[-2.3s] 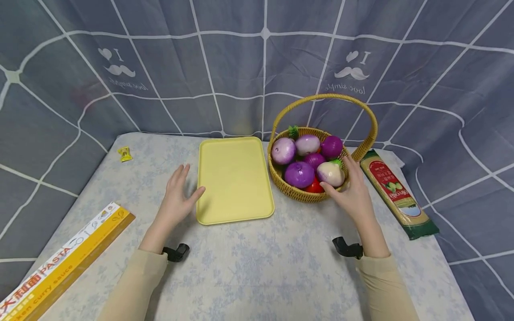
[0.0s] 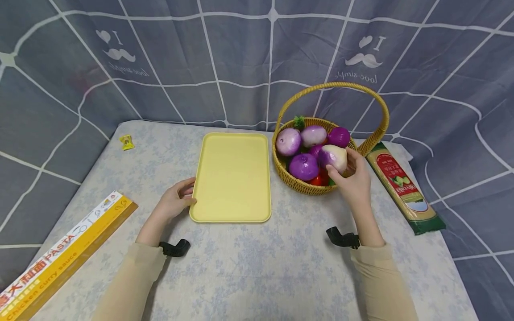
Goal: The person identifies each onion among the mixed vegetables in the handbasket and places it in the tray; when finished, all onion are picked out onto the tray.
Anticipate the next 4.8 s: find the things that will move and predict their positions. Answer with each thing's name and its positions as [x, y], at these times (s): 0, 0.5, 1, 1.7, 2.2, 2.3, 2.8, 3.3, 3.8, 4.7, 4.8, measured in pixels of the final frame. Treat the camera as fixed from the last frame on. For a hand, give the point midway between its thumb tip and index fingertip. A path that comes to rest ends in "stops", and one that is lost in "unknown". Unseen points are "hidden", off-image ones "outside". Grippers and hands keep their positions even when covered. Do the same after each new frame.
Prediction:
white and purple onion: [333, 159] [280, 156] [237, 157] [230, 154] [230, 156] [226, 154] stops
right hand: [335, 157] [279, 156] [234, 154] [223, 152] [231, 150] [233, 150] [267, 158] [313, 155] [313, 155] [306, 156] [306, 156]

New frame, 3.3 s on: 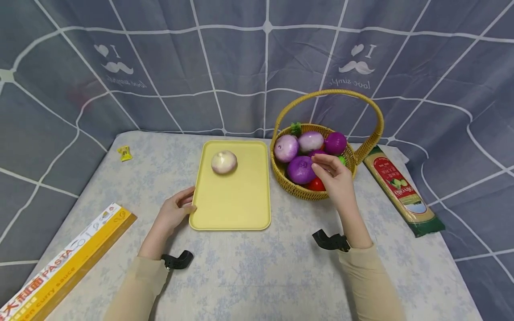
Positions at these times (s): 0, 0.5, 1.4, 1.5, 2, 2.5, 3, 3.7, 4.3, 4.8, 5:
large violet onion: [300, 170] [300, 170] [302, 169] [303, 168] [290, 163] [248, 177] [231, 184] [224, 179] stops
right hand: [311, 160] [311, 160] [304, 162] [304, 161] [292, 157] [247, 171] [228, 178] [222, 174] [222, 171] [230, 165] [240, 161]

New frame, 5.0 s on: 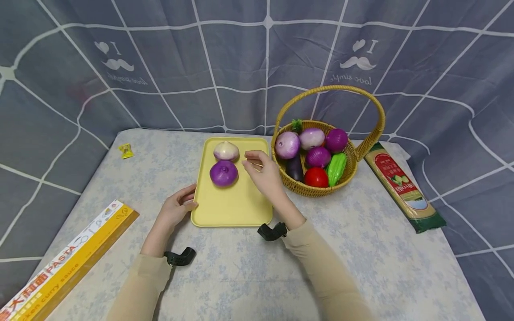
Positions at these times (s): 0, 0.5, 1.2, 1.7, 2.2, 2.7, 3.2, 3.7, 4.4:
large pale lilac onion: [288, 145] [288, 145] [288, 145] [288, 144] [287, 145] [290, 145] [280, 154] [241, 182] [224, 204]
right hand: [241, 158] [281, 148] [294, 144] [289, 142] [288, 142] [291, 142] [282, 152] [243, 180] [223, 201]

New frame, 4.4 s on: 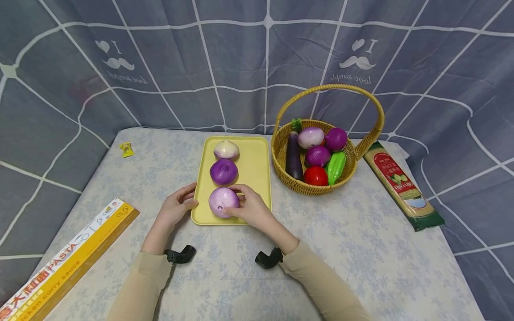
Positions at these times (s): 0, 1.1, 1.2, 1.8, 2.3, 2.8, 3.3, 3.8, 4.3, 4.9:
dark magenta onion: [318, 156] [318, 156] [318, 156] [318, 156] [318, 156] [318, 156] [315, 153] [316, 153] [320, 151] [307, 151]
right hand: [223, 200] [224, 192] [226, 191] [272, 164] [314, 152] [319, 149] [315, 151] [315, 152] [317, 149] [306, 147]

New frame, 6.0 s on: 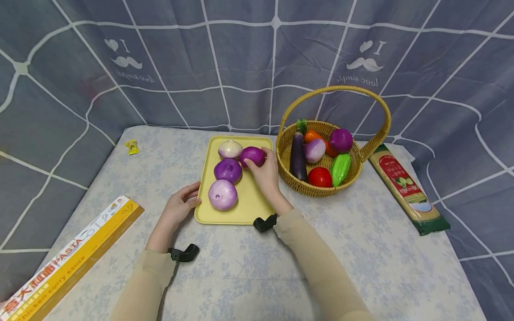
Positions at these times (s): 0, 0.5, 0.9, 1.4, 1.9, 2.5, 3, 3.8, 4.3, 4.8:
dark magenta onion: [252, 157] [250, 156] [251, 152] [259, 147] stops
right hand: [251, 153] [250, 153] [250, 151] [273, 146] [327, 141] [321, 143] [316, 145] stops

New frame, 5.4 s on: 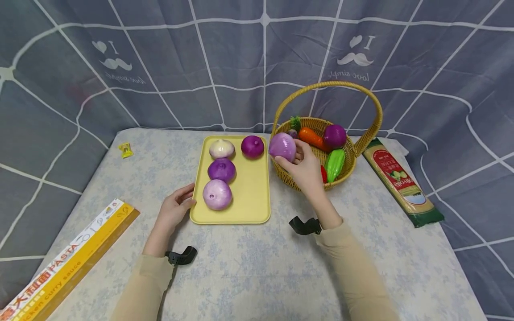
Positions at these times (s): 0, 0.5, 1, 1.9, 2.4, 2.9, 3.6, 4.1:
mauve and white onion: [283, 147] [250, 165] [249, 166] [254, 166] stops
right hand: [282, 149] [250, 166] [248, 166] [255, 165] [287, 148] [332, 138] [335, 133] [333, 134]

